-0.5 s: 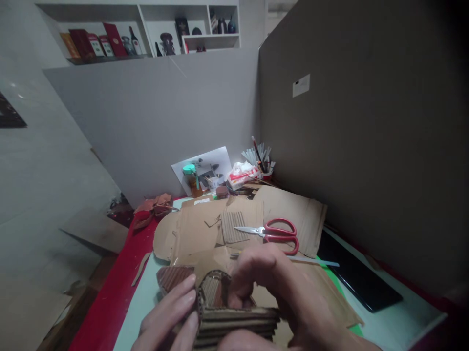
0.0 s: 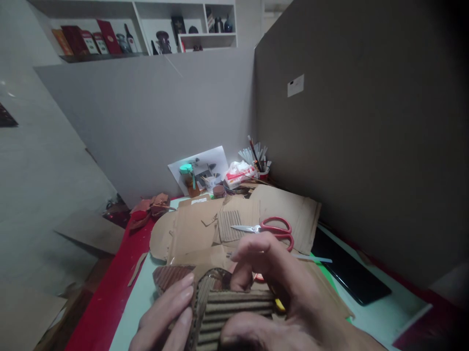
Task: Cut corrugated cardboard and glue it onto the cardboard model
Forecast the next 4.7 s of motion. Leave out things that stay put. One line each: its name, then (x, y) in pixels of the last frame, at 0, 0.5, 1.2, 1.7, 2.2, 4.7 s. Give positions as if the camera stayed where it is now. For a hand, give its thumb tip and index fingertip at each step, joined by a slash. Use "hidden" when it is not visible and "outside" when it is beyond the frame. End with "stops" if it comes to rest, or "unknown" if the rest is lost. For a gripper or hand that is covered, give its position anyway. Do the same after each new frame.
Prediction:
curved cardboard canopy with stick windows: hidden (189, 296) hidden hidden (178, 297) hidden
large corrugated cardboard piece: (234, 317) (232, 312) (239, 307) (230, 319) (219, 307) (238, 253)
right hand: (219, 333)/(238, 274) (228, 303)/(235, 258) (227, 305)/(236, 260) (208, 331)/(226, 269) (213, 282)/(225, 250) (236, 219)/(238, 215)

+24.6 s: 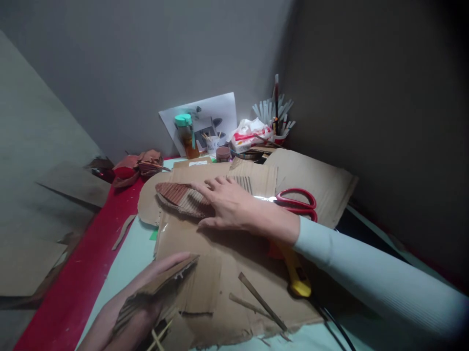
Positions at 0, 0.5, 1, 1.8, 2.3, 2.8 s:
curved cardboard canopy with stick windows: hidden (200, 307) (223, 268) (214, 270) (212, 277) (206, 277)
right hand: (202, 225)/(192, 186) outside/(185, 262) (229, 295)/(205, 237) (223, 300)/(201, 229) (209, 293)/(198, 242) (214, 304)/(196, 238)

